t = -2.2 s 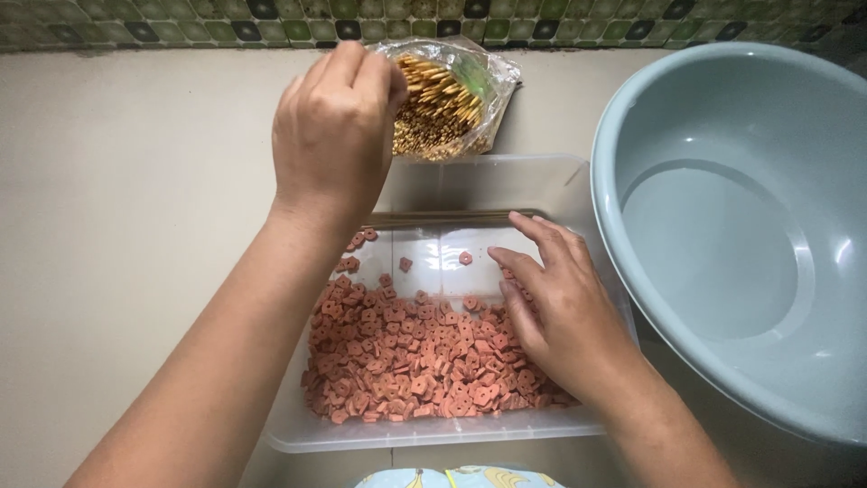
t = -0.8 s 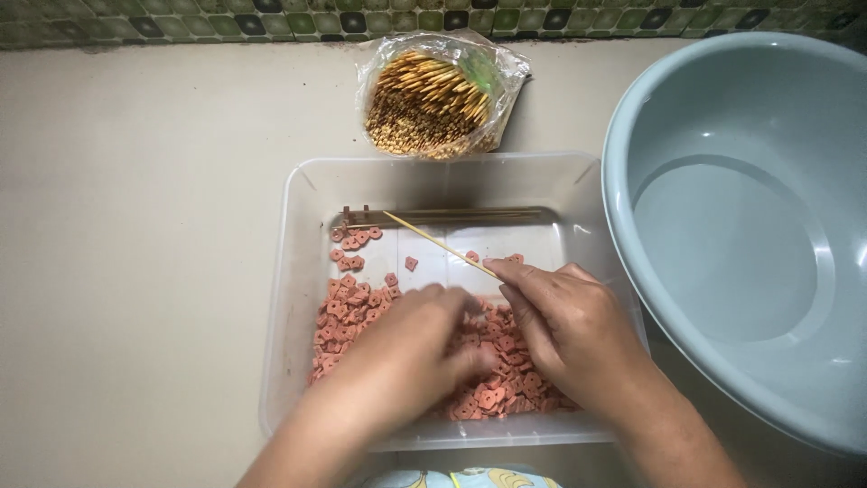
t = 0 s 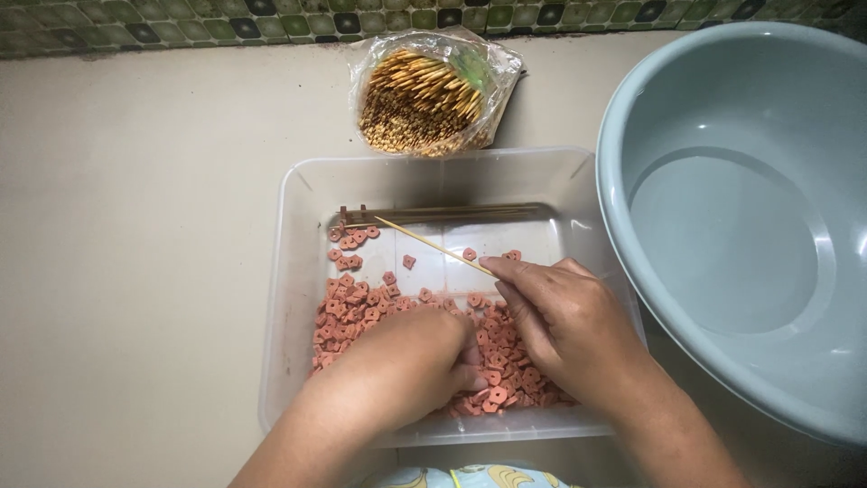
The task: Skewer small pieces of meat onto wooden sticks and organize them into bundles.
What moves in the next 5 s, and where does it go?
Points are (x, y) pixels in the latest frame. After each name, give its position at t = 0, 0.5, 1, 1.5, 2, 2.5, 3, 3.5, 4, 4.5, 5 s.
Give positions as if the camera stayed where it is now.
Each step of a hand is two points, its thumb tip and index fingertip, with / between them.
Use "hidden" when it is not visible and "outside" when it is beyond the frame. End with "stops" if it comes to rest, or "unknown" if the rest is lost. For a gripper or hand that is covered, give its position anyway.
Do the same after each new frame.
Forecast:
wooden skewer: (450, 253) (449, 255) (449, 254) (459, 240) (451, 252) (458, 251) (473, 272) (484, 203) (459, 243) stops
small pink meat slice: hidden hidden (497, 392) (444, 302) (392, 212) (407, 219) hidden hidden hidden hidden (369, 266)
left hand: (474, 383)/(465, 383) (474, 370)/(465, 368) (487, 400)/(482, 393) (436, 232)/(435, 227) (391, 206)/(389, 196) (407, 220)/(405, 206) (476, 282)/(447, 272) (411, 237)/(424, 230) (411, 231)/(407, 225) (459, 151)/(448, 126) (432, 138)/(428, 141)
right hand: (504, 294)/(487, 262) (504, 294)/(487, 263) (504, 294)/(485, 263) (507, 291)/(481, 247) (508, 301)/(472, 255) (513, 296)/(474, 251) (509, 297)/(489, 279) (513, 280)/(502, 239) (516, 283)/(496, 254) (511, 286)/(494, 259) (509, 288)/(490, 264)

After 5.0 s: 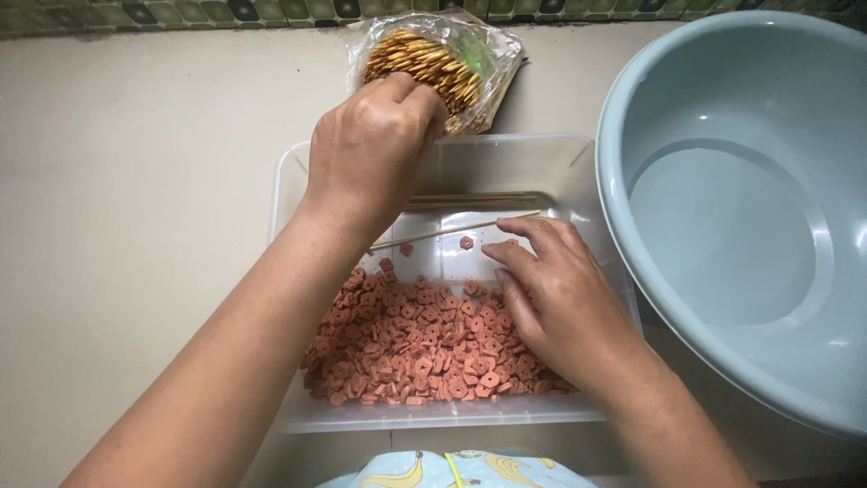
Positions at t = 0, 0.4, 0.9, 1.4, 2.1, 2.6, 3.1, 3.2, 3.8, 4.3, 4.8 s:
wooden skewer: hidden hidden hidden (370, 92) (442, 250) (447, 241) (443, 244) (442, 244) (443, 244) (442, 243) (455, 229)
left hand: (429, 121)/(425, 124) (443, 100)/(428, 64) (422, 67)/(413, 68) (252, 78)/(267, 70) (378, 227)/(390, 217) (506, 397)/(469, 350) (497, 399)/(462, 354) (497, 397)/(461, 357) (499, 364)/(472, 372) (492, 367)/(481, 381) (405, 253)/(413, 255)

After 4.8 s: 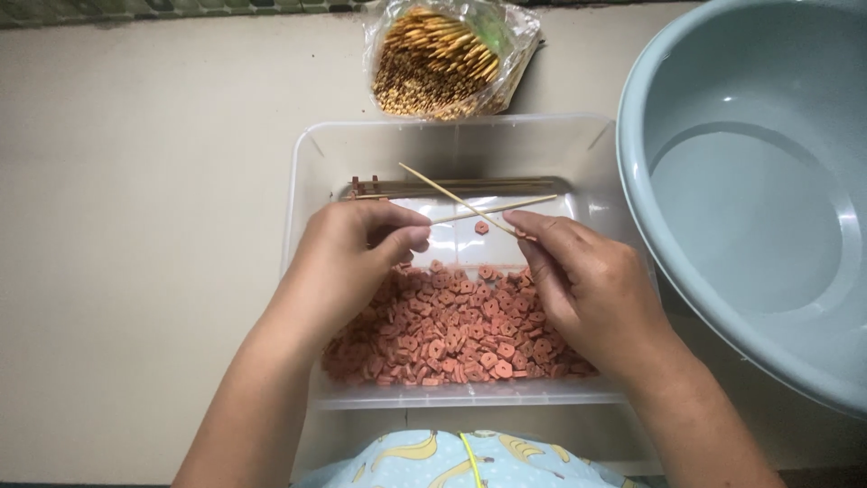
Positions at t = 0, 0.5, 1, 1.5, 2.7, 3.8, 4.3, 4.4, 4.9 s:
wooden skewer: (473, 209) (458, 225) (457, 225) (457, 226) (461, 205) hidden hidden hidden hidden
left hand: (423, 234)/(430, 237) (392, 198)/(400, 189) (389, 196)/(397, 187) (386, 193)/(394, 184) (399, 209)/(396, 180) (450, 204)/(452, 209) (447, 180)/(450, 188) (448, 181)/(451, 189) (482, 169)/(478, 179)
right hand: (529, 250)/(508, 217) (516, 264)/(485, 228) (515, 262)/(484, 232) (516, 262)/(483, 231) (523, 230)/(496, 207) (481, 201)/(478, 197) (481, 206)/(486, 197) (482, 207)/(489, 200) (488, 203)/(499, 205)

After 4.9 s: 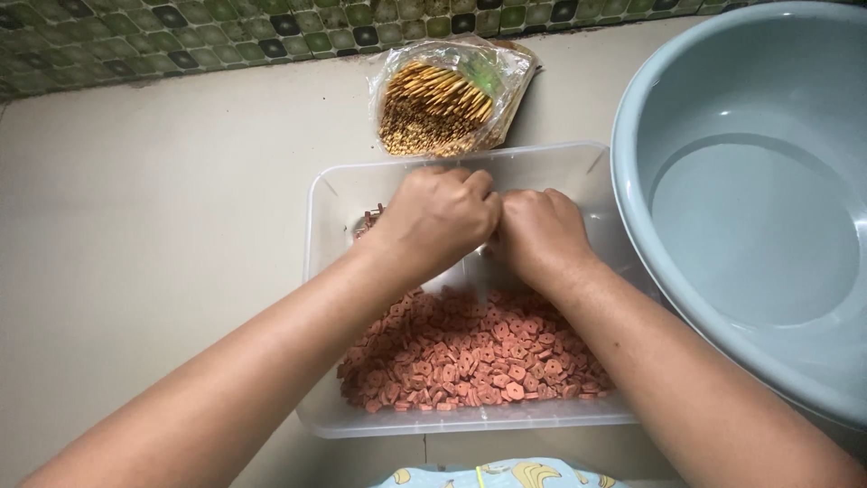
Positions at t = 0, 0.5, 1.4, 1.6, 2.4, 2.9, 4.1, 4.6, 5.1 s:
wooden skewer: hidden hidden hidden hidden hidden (243, 114) (426, 191) (428, 199) (430, 206)
left hand: (483, 198)/(480, 207) (431, 133)/(436, 137) (423, 80)/(414, 102) (434, 89)/(421, 109) (385, 64)/(406, 70) (217, 116)/(223, 115) (540, 369)/(508, 317) (522, 357)/(498, 320) (524, 356)/(500, 316)
right hand: (492, 227)/(503, 228) (479, 220)/(501, 228) (483, 219)/(501, 225) (479, 223)/(498, 229) (482, 225)/(497, 229) (470, 173)/(491, 116) (474, 213)/(476, 210) (475, 217)/(479, 217) (475, 223)/(490, 232)

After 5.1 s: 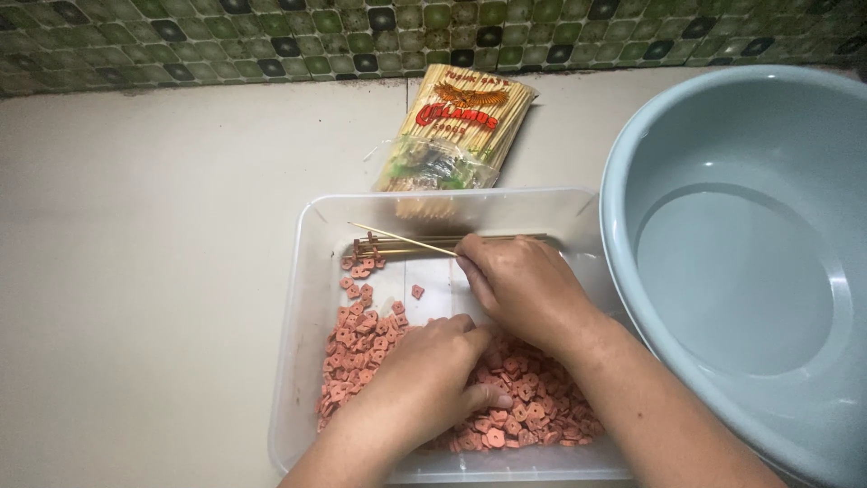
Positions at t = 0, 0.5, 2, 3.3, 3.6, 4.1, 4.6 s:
wooden skewer: (420, 244) (424, 247) (446, 274) (460, 297) (459, 292) (453, 284) (458, 277)
small pink meat slice: hidden hidden (489, 373) (372, 251) (367, 247) (367, 246) (374, 245)
left hand: (507, 403)/(485, 358) (488, 375)/(482, 362) (486, 385)/(485, 372) (380, 263)/(385, 247) (365, 258)/(367, 232) (361, 252)/(358, 231) (367, 245)/(366, 229)
right hand: (464, 263)/(478, 273) (467, 265)/(482, 273) (471, 272)/(470, 273) (503, 312)/(465, 278) stops

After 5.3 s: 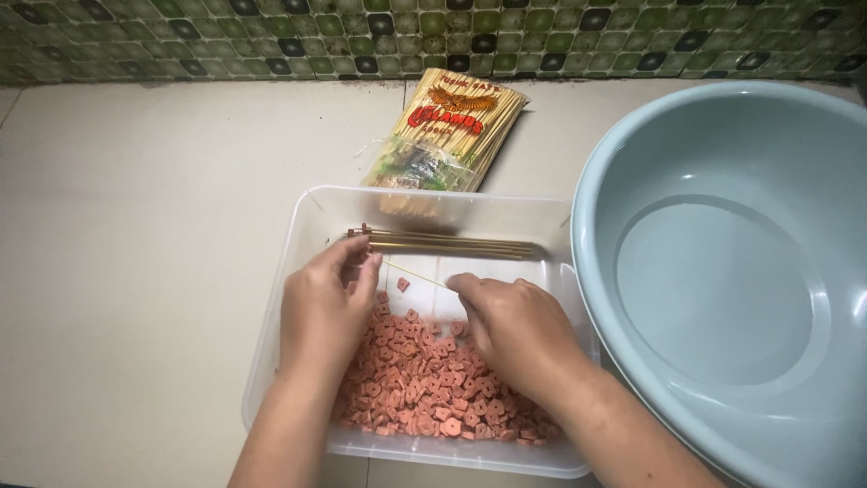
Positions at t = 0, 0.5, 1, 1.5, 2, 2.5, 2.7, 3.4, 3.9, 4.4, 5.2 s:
plastic bag of wooden skewers: (444, 141) (444, 141) (444, 141) (450, 133) (453, 130) (449, 117) (436, 136) (453, 153) (463, 151) stops
wooden skewer: (424, 278) (432, 259) (457, 258) stops
left hand: (371, 258)/(367, 242) (387, 273)/(373, 246) (407, 196)/(402, 187) (425, 149)/(369, 168) (436, 131)/(395, 154) (399, 129)/(446, 105) (396, 120)/(426, 138) (349, 51)/(343, 76) (489, 223)/(468, 200) (449, 186)/(450, 166) (436, 150)/(434, 159)
right hand: (474, 303)/(449, 289) (477, 294)/(469, 291) (455, 226)/(455, 212) (464, 146)/(492, 146) (437, 150)/(466, 152) (499, 103)/(479, 86) (490, 114)/(474, 105) (526, 117)/(527, 110) (575, 205)/(566, 168) (520, 363)/(500, 343) (506, 404)/(488, 364)

